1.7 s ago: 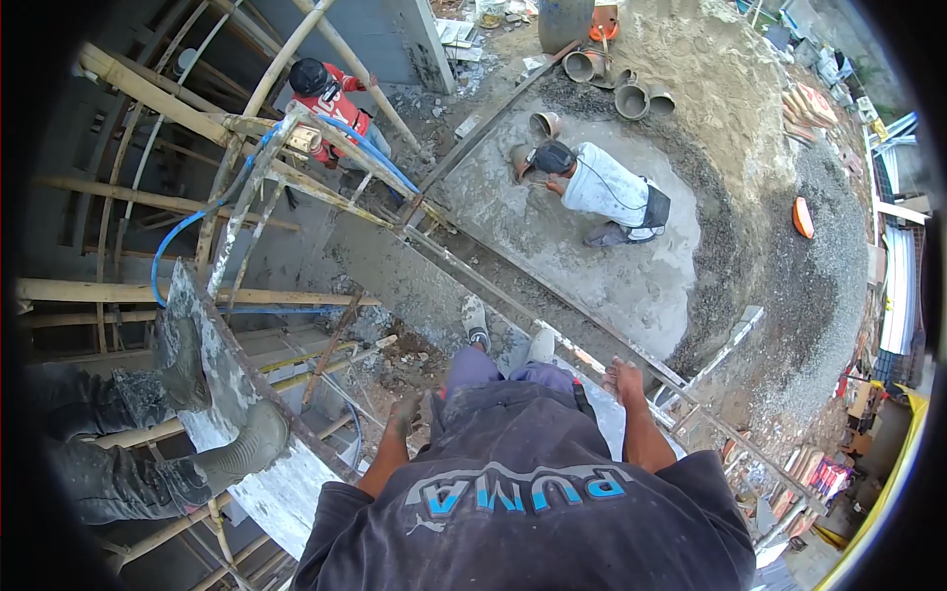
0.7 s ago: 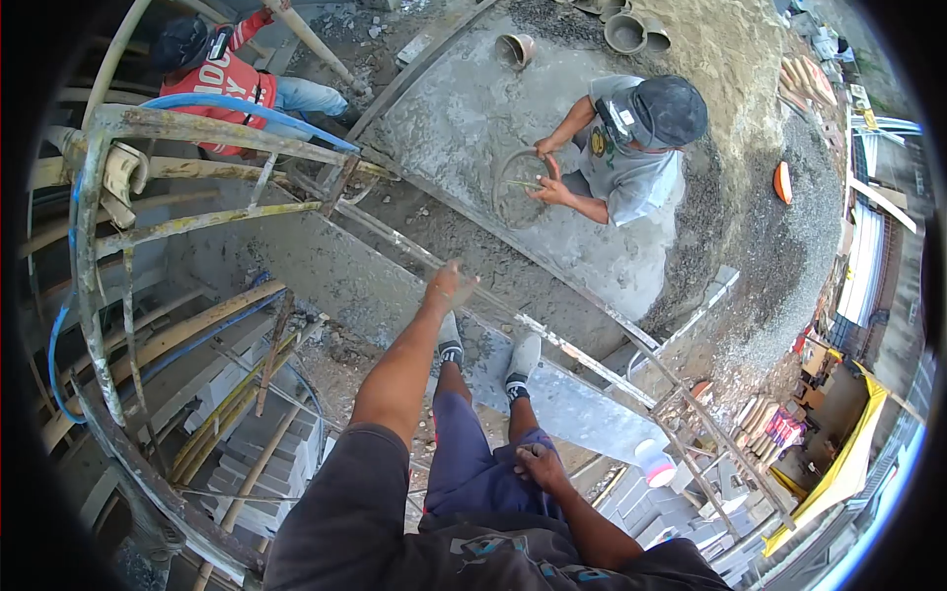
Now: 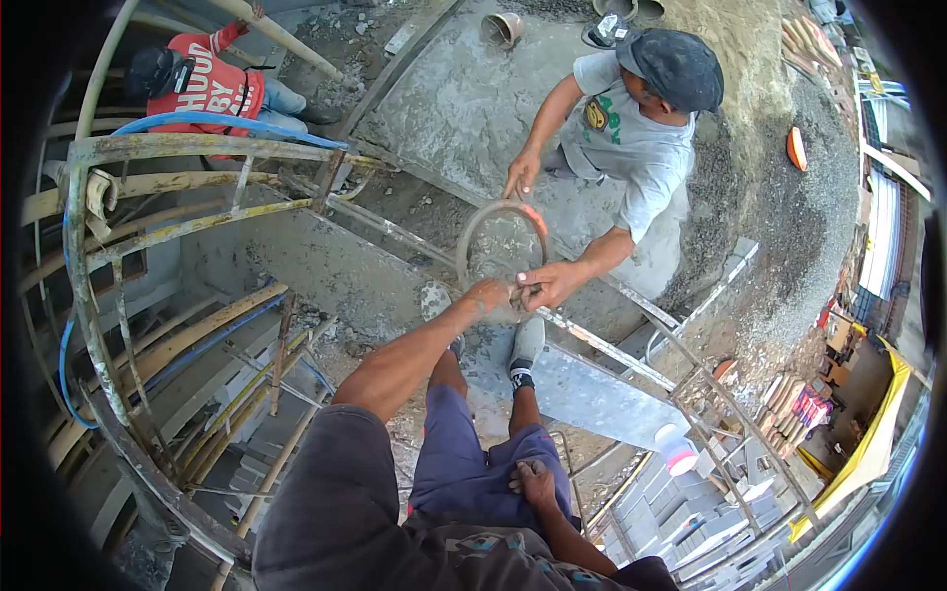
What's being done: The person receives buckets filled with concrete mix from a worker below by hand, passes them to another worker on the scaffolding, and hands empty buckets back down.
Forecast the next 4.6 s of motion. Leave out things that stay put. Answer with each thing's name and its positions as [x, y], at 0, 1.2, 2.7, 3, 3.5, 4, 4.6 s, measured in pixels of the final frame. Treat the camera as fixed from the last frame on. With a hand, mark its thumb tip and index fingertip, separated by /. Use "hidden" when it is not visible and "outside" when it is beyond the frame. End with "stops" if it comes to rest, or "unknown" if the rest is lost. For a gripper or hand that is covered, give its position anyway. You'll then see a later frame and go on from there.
reddish cement-stained bucket: [503, 30] [503, 30] [503, 30] [503, 30] [504, 265] [447, 506] hidden

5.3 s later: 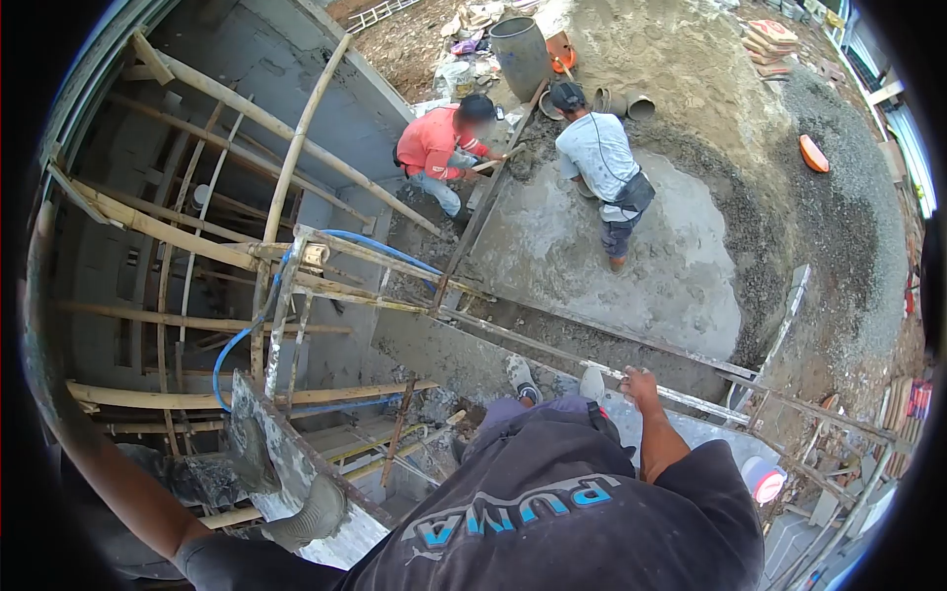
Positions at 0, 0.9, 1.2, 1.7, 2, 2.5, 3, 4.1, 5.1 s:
gray cement-coated bucket: hidden hidden hidden [474, 243] [474, 243] [474, 243] [474, 243] [532, 325] [135, 385]
left hand: [71, 228]/[48, 191] [452, 439]/[456, 444] [442, 395]/[446, 398] [474, 443]/[475, 448] [467, 410]/[469, 412] [488, 342]/[483, 346] [537, 312]/[527, 308] [539, 349]/[525, 353] unknown
right hand: [627, 369]/[629, 373] [635, 379]/[637, 385] [632, 363]/[634, 365] [667, 403]/[667, 411] [635, 381]/[637, 386] [569, 399]/[572, 407] [576, 440]/[577, 450] [594, 425]/[596, 432] [312, 388]/[321, 369]

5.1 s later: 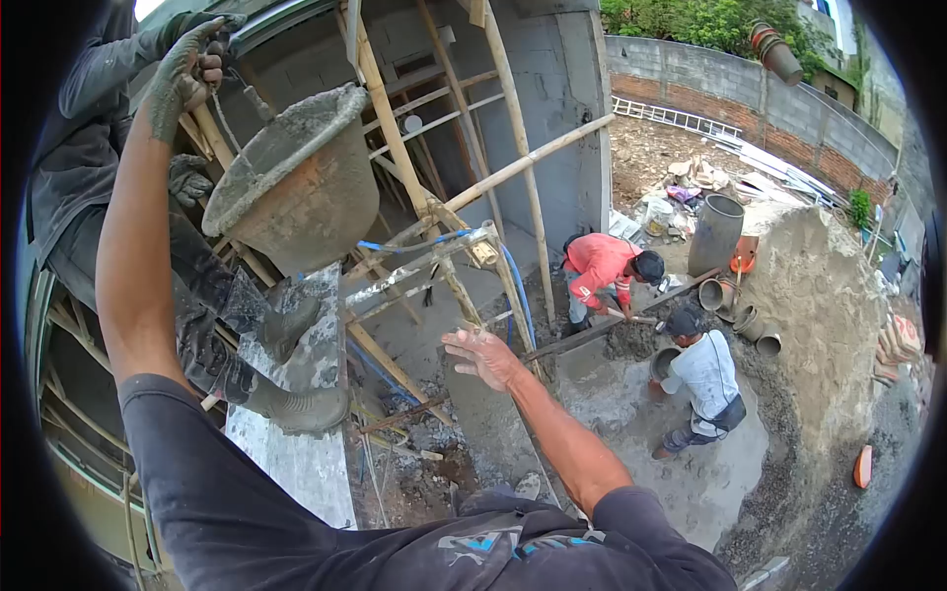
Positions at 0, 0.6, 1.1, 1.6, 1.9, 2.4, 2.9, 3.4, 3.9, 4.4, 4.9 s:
gray cement-coated bucket: [666, 365] [666, 365] [666, 365] [666, 365] [666, 365] [629, 367] [613, 392] [487, 347] [315, 247] [280, 267] hidden
left hand: [207, 23]/[218, 31] [426, 25]/[386, 7] [551, 411]/[535, 399] [549, 459]/[541, 451] [608, 428]/[611, 412] [581, 461]/[583, 455] [565, 448]/[552, 442] [449, 241]/[454, 252] [241, 63]/[257, 73] [235, 108]/[234, 114] [250, 62]/[241, 62]
right hand: [463, 333]/[458, 328] [619, 545]/[620, 553] [619, 567]/[617, 571] [568, 546]/[562, 550] [535, 559]/[530, 565] [542, 560]/[536, 566] [561, 535]/[558, 541] [538, 420]/[517, 409] [441, 297]/[404, 298] [389, 286]/[358, 296] [373, 280]/[361, 288]

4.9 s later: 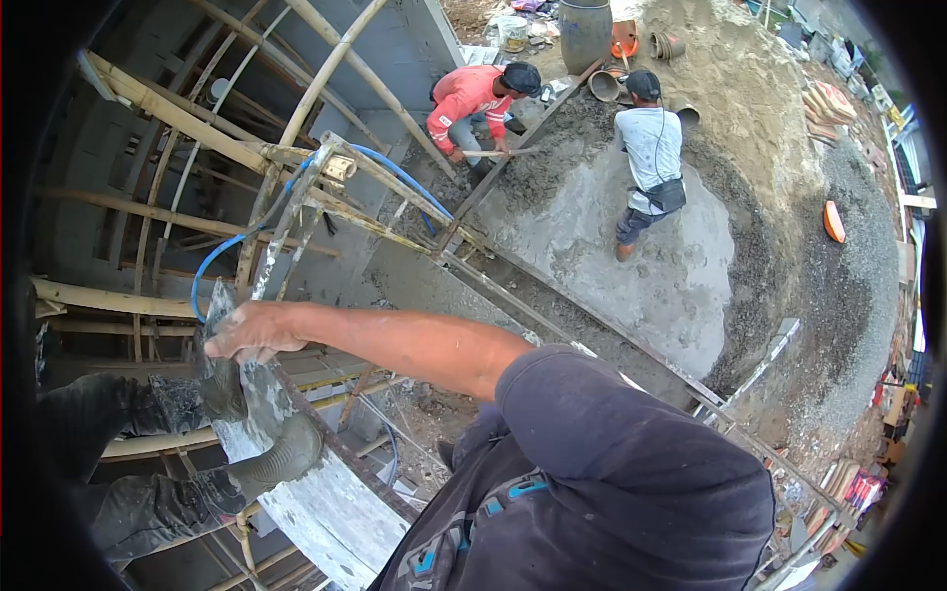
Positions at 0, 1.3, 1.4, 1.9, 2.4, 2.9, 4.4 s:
gray cement-coated bucket: hidden hidden hidden [579, 233] [579, 233] [562, 241] [293, 443]
right hand: [212, 352]/[221, 345] [653, 385]/[654, 388] [655, 388]/[655, 392] [590, 389]/[590, 394] [566, 421]/[565, 427] [567, 423]/[566, 429] [416, 445]/[381, 411]

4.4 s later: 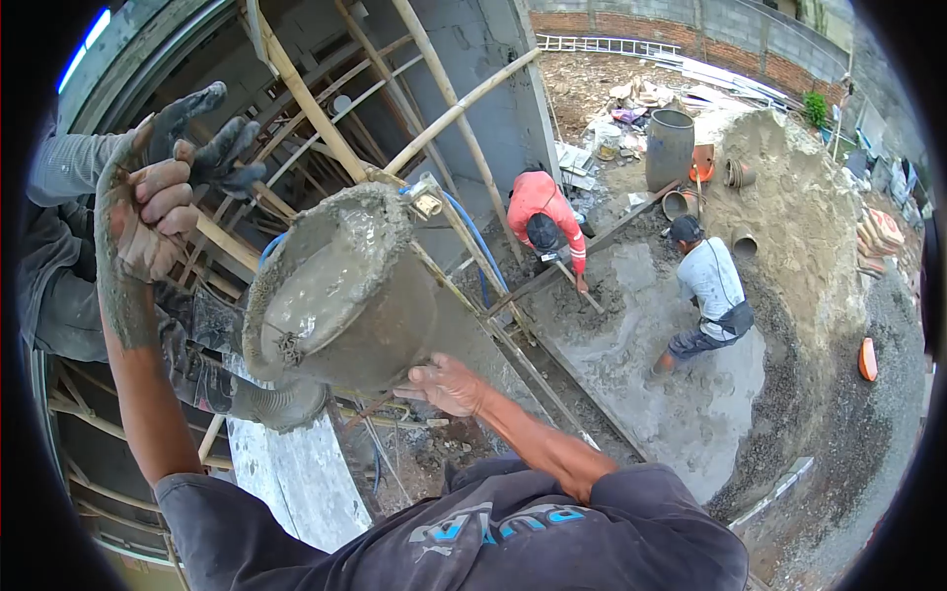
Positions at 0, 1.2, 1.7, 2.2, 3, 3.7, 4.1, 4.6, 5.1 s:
cement-coated bucket with green handle grip: [698, 275] [698, 275] [698, 275] [698, 275] [592, 376] [512, 380] [297, 293] [122, 150] hidden
left hand: [148, 135]/[183, 143] [465, 440]/[466, 446] [470, 448]/[468, 451] [563, 387]/[557, 383] [597, 395]/[592, 392] [422, 331]/[437, 332] [99, 128]/[137, 130] [59, 168]/[62, 147] [462, 422]/[463, 427]
right hand: [415, 373]/[399, 352] [656, 507]/[655, 513] [646, 468]/[647, 473] [598, 499]/[597, 503] [564, 504]/[561, 511] [560, 431]/[531, 422] [402, 362]/[369, 343] [516, 373]/[538, 357] [654, 506]/[655, 509]

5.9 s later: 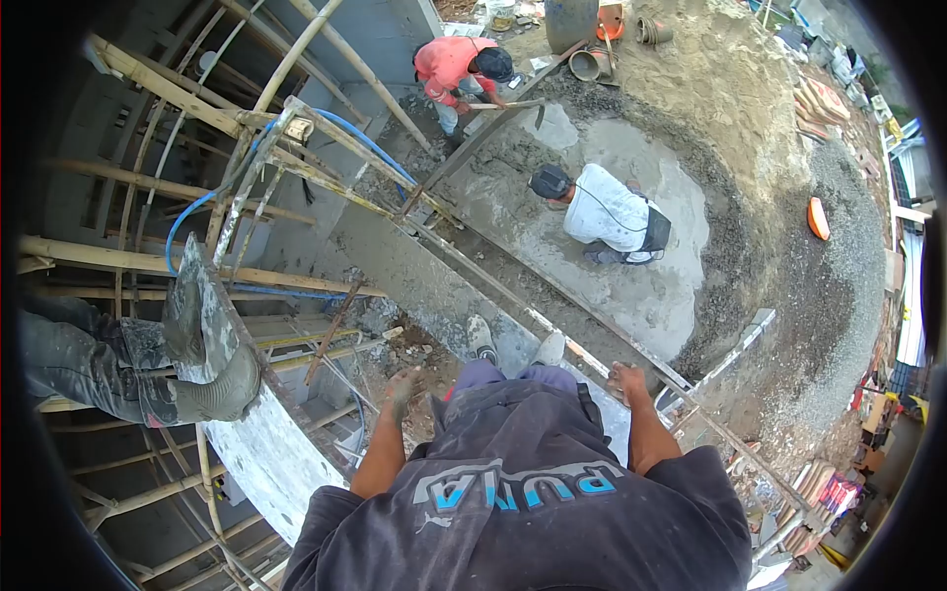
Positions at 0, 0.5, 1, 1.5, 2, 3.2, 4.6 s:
cement-coated bucket with orange patch: [666, 99] [666, 99] [666, 99] [534, 246] [523, 280] [88, 308] hidden
left hand: [418, 369]/[418, 369] [419, 365]/[419, 373] [501, 253]/[493, 243] [530, 261]/[529, 262] [514, 299]/[507, 293] unknown
right hand: [613, 364]/[614, 369] [605, 355]/[606, 360] [527, 387]/[527, 391] [523, 405]/[521, 413] [526, 396]/[531, 405] [142, 281]/[140, 294] [593, 332]/[594, 340]

